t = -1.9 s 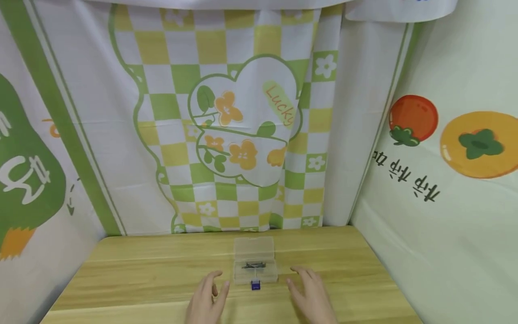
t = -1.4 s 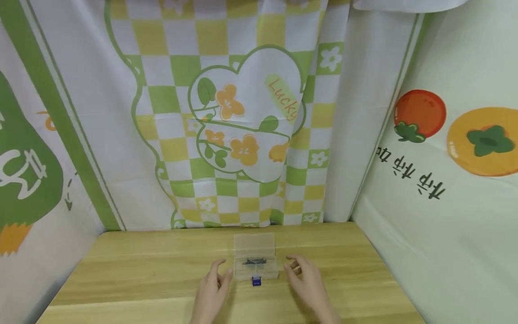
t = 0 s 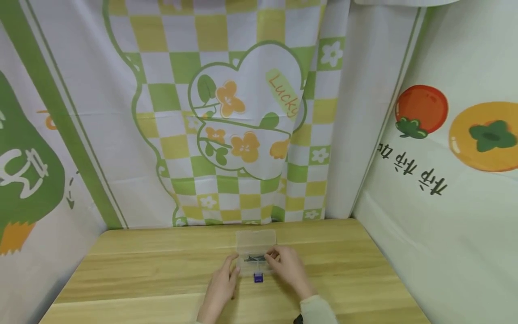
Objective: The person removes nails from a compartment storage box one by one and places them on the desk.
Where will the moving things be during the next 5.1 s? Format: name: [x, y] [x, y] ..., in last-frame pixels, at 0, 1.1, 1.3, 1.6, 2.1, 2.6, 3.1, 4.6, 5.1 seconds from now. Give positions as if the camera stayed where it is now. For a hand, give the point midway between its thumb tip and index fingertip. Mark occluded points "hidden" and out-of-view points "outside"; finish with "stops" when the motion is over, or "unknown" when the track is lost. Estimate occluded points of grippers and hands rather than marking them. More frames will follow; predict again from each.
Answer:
thin dark metal nail: hidden hidden hidden hidden hidden hidden hidden [256, 247] [255, 259]
right hand: [268, 255] [259, 254] [258, 256] [258, 256] [258, 257] [259, 255] [258, 257] [257, 250] [263, 260]

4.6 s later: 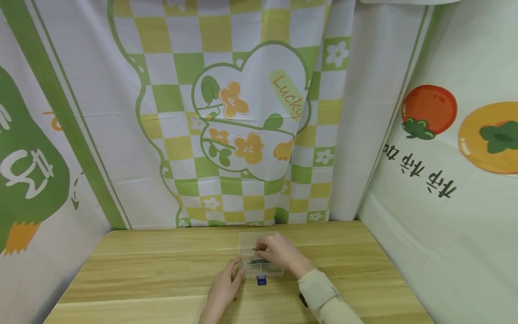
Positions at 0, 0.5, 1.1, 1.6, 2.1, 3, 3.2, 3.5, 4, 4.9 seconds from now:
thin dark metal nail: [259, 249] [258, 261] [261, 265] [268, 269] [277, 272] [304, 284] [304, 285] [307, 288] stops
right hand: [260, 252] [267, 262] [271, 266] [279, 272] [287, 277] [306, 287] [306, 288] [309, 289] stops

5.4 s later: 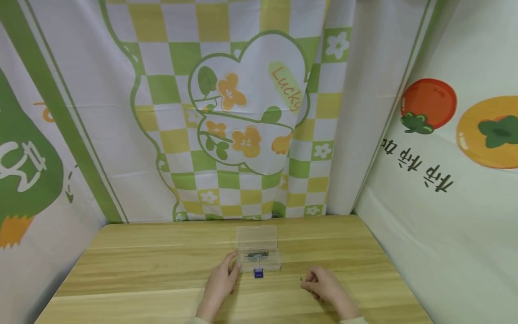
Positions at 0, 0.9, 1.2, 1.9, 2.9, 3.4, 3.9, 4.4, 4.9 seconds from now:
right hand: [308, 284] [304, 270] [296, 260] [285, 255] [270, 254] [266, 255] stops

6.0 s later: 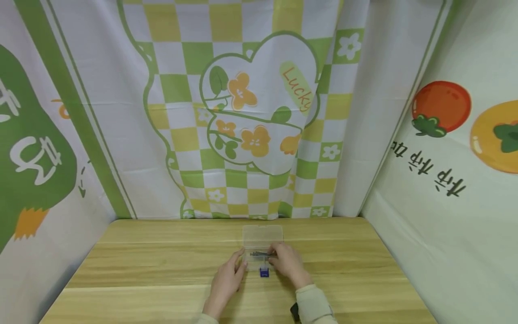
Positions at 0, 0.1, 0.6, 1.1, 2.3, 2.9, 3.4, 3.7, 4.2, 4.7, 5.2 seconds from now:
thin dark metal nail: hidden hidden hidden hidden hidden hidden [264, 255] [265, 254] [277, 255] [286, 263] [298, 273]
right hand: [272, 256] [272, 256] [272, 257] [271, 256] [271, 255] [272, 256] [273, 255] [274, 253] [285, 256] [295, 265] [306, 275]

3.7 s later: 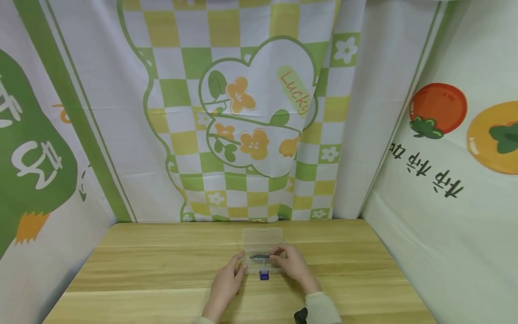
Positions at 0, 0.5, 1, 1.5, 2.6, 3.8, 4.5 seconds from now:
thin dark metal nail: [265, 257] [277, 257] [285, 266] [298, 276] [317, 289] [323, 293] [323, 293]
right hand: [274, 256] [285, 259] [295, 267] [306, 277] [323, 291] [330, 293] [331, 296]

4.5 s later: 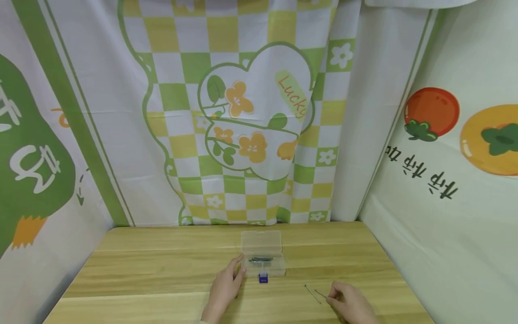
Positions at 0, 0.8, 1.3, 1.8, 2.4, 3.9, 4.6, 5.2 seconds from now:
right hand: [330, 298] [330, 299] [329, 299] [328, 296] [316, 277] [274, 261] stops

